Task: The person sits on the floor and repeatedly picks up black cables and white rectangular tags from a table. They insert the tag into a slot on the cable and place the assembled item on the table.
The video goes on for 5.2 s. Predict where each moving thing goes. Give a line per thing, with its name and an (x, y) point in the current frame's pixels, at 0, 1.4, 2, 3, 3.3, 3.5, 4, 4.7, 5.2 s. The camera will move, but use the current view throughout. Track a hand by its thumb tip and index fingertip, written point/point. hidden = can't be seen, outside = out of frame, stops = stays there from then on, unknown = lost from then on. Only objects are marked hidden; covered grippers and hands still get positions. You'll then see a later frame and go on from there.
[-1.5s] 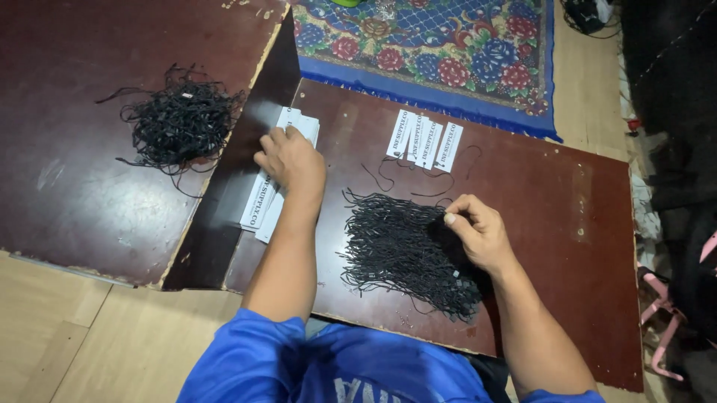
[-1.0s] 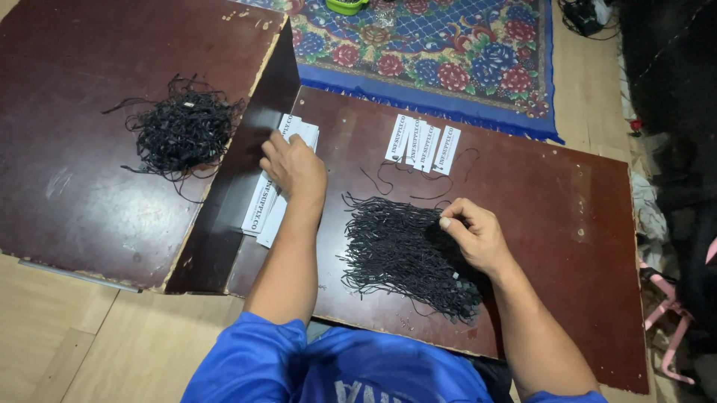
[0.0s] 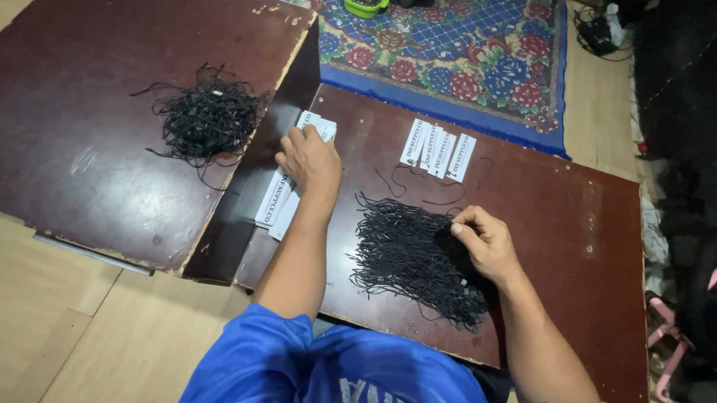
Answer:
white printed tag: (323, 130) (472, 215) (461, 216) (470, 216) (474, 215) (459, 233) (453, 240) (480, 193) (556, 169)
thin black cord: (453, 224) (494, 212) (493, 212) (493, 212) (491, 213) (490, 209) (484, 212) (482, 204) (487, 199)
left hand: (327, 144)/(312, 134) (444, 224)/(456, 209) (441, 222)/(453, 199) (447, 228)/(465, 206) (453, 221)/(466, 208) (448, 210)/(460, 214) (447, 217)/(448, 219) (427, 192)/(428, 198) (413, 183)/(414, 191)
right hand: (454, 225)/(454, 227) (467, 213)/(467, 218) (466, 215)/(466, 219) (468, 214)/(467, 218) (465, 216)/(465, 220) (460, 219)/(461, 224) (455, 223)/(457, 229) (494, 213)/(492, 212) (538, 200)/(539, 200)

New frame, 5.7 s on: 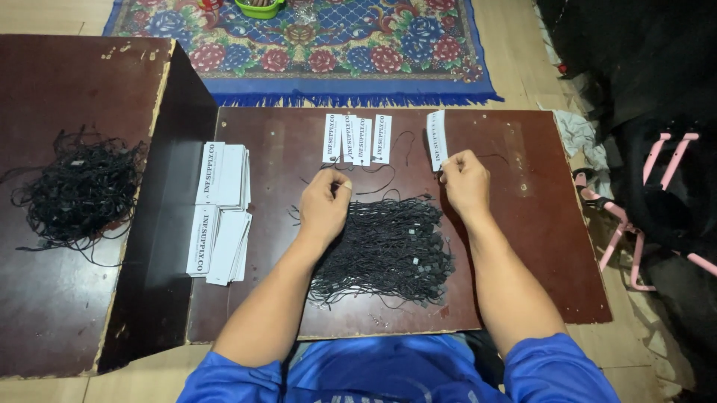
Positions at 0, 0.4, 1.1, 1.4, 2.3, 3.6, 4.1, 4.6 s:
white printed tag: (437, 140) (417, 150) (405, 146) (392, 146) stops
thin black cord: (398, 179) (479, 157) (472, 161) (439, 168) stops
left hand: (346, 187)/(347, 186) (379, 209)/(378, 196) (359, 191)/(361, 179) (353, 191)/(355, 177) (351, 190)/(354, 178) (362, 201)/(363, 195) (364, 203)/(366, 195) (390, 217)/(389, 211)
right hand: (447, 165)/(447, 167) (438, 169)/(436, 163) (423, 180)/(417, 172) (424, 177)/(423, 159) (417, 181)/(412, 170) (430, 191)/(436, 191) (431, 187)/(425, 182) (401, 201)/(402, 198)

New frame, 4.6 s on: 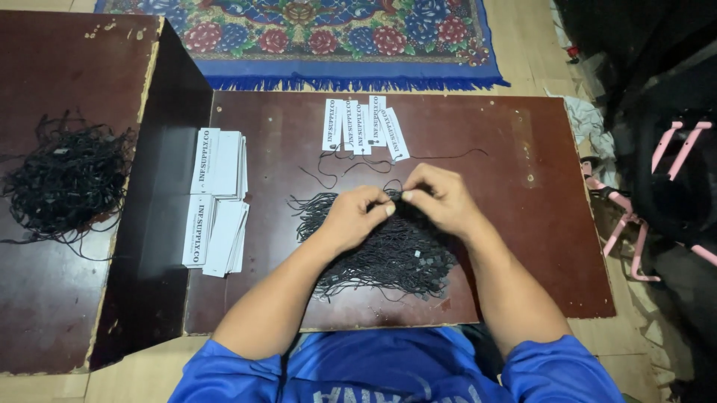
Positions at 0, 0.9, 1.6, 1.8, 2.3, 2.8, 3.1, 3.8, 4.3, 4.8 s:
white printed tag: hidden hidden hidden hidden (224, 142) (227, 144) (229, 144) (234, 142) (325, 159) (377, 187)
thin black cord: (395, 193) (406, 160) (388, 197) (390, 199) (394, 193) (394, 194) (394, 194) (391, 196) (390, 195) (396, 186)
left hand: (392, 209)/(391, 203) (343, 170)/(346, 166) (385, 196)/(380, 212) (386, 198)/(376, 210) (268, 153)/(248, 149) (239, 157)/(219, 160) (242, 158)/(216, 157) (245, 153)/(234, 149) (316, 172)/(324, 146) (368, 201)/(382, 169)
right hand: (404, 193)/(405, 189) (474, 161)/(469, 155) (383, 208)/(385, 202) (385, 204)/(387, 206) (394, 191)/(395, 194) (393, 191)/(394, 194) (393, 191)/(394, 194) (392, 193)/(393, 197) (390, 193)/(391, 198) (398, 183)/(398, 189)

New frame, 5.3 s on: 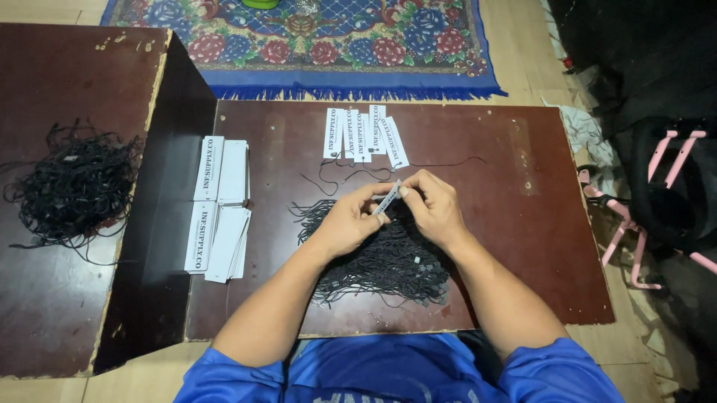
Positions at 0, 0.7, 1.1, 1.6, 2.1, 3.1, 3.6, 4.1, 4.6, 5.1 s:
white printed tag: (387, 200) (372, 223) (371, 222) (413, 151) (449, 126) (435, 138) (413, 136) stops
thin black cord: (401, 189) (389, 203) (388, 207) (378, 177) (387, 166) (397, 174) (452, 155) stops
left hand: (382, 217)/(395, 186) (383, 201)/(387, 199) (383, 202)/(384, 208) (334, 168)/(334, 172) (328, 165)/(324, 169) (350, 176)/(352, 176) (340, 173)/(345, 171) (349, 181)/(352, 175) (355, 187)/(358, 179) (356, 187)/(360, 180)
right hand: (403, 187)/(403, 193) (390, 203)/(394, 209) (385, 208)/(381, 198) (417, 178)/(417, 177) (450, 158)/(451, 157) (451, 160)/(453, 155) (440, 164)/(437, 147) (425, 178)/(414, 170) (419, 198)/(421, 193) (418, 195)/(420, 190)

